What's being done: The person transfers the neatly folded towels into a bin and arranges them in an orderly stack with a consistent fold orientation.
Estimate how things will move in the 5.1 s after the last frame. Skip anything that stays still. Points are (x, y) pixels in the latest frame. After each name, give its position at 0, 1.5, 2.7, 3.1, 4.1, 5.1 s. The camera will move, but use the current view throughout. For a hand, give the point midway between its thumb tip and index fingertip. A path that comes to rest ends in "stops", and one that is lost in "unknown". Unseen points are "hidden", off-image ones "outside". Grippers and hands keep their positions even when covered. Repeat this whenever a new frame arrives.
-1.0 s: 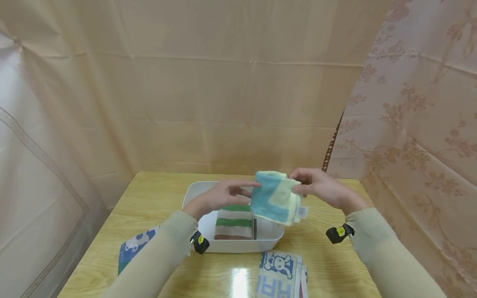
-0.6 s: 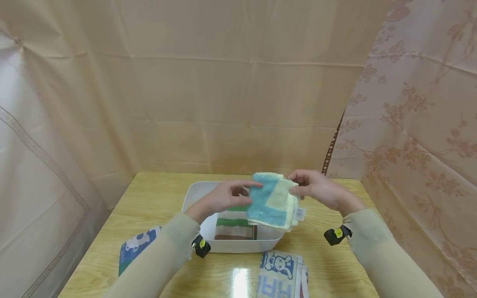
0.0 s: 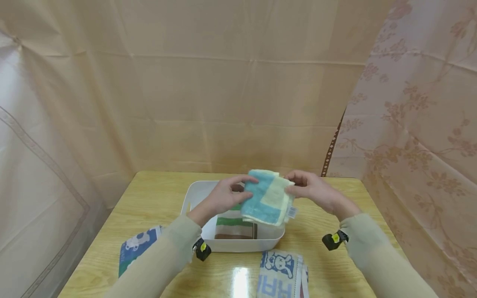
teal and pale yellow folded towel: hidden (261, 184) (256, 186) (252, 187) (242, 197) (238, 211)

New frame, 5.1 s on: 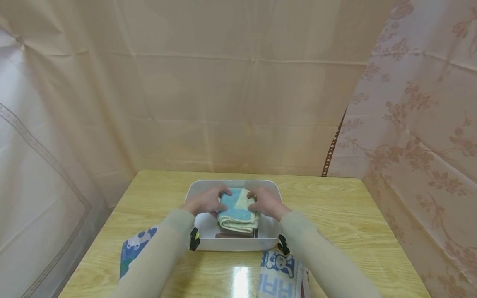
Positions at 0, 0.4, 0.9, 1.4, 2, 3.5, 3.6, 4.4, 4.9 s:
left hand: (230, 204) (229, 209) (228, 212) (228, 213) (228, 214) (207, 195) (204, 193) (190, 197) (190, 199)
right hand: (249, 204) (248, 208) (248, 212) (250, 214) (250, 215) (257, 209) (259, 208) (278, 207) (288, 210)

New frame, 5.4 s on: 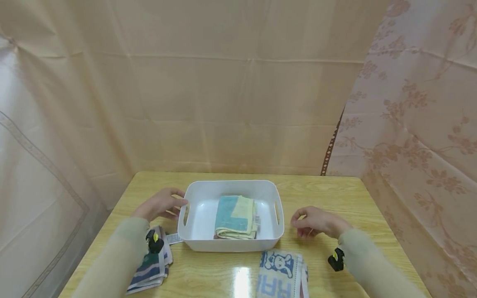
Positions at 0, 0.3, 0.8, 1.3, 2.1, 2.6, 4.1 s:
right hand: (292, 224) (293, 234) (293, 241) (293, 247) (294, 253) (294, 256) (301, 268)

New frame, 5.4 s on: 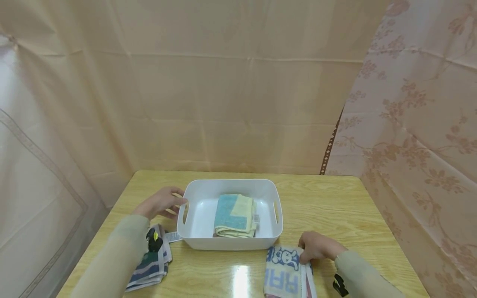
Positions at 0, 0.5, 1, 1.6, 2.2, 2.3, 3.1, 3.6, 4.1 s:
cream towel with blue cartoon and letters: (288, 274) (288, 272) (295, 266) (300, 253) (309, 232) (310, 231) (312, 210) (306, 200) (296, 192)
left hand: (187, 199) (187, 199) (188, 200) (188, 199) (188, 199) (188, 198) (191, 180) (211, 180) (231, 183)
right hand: (301, 257) (305, 257) (312, 253) (316, 236) (323, 220) (324, 218) (329, 198) (323, 189) (314, 182)

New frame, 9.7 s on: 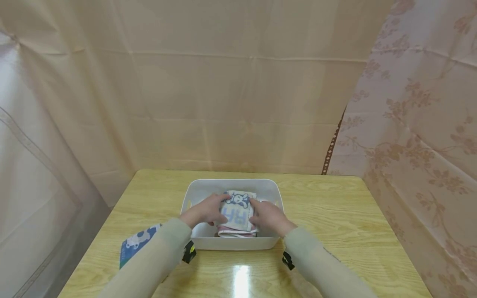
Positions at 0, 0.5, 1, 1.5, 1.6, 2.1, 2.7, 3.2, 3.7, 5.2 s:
left hand: (230, 209) (229, 209) (225, 207) (222, 204) (221, 204) (213, 205) (205, 200) (192, 198) (166, 204) (146, 234)
right hand: (250, 209) (251, 211) (257, 204) (275, 196) (278, 197) (280, 202) (279, 205) stops

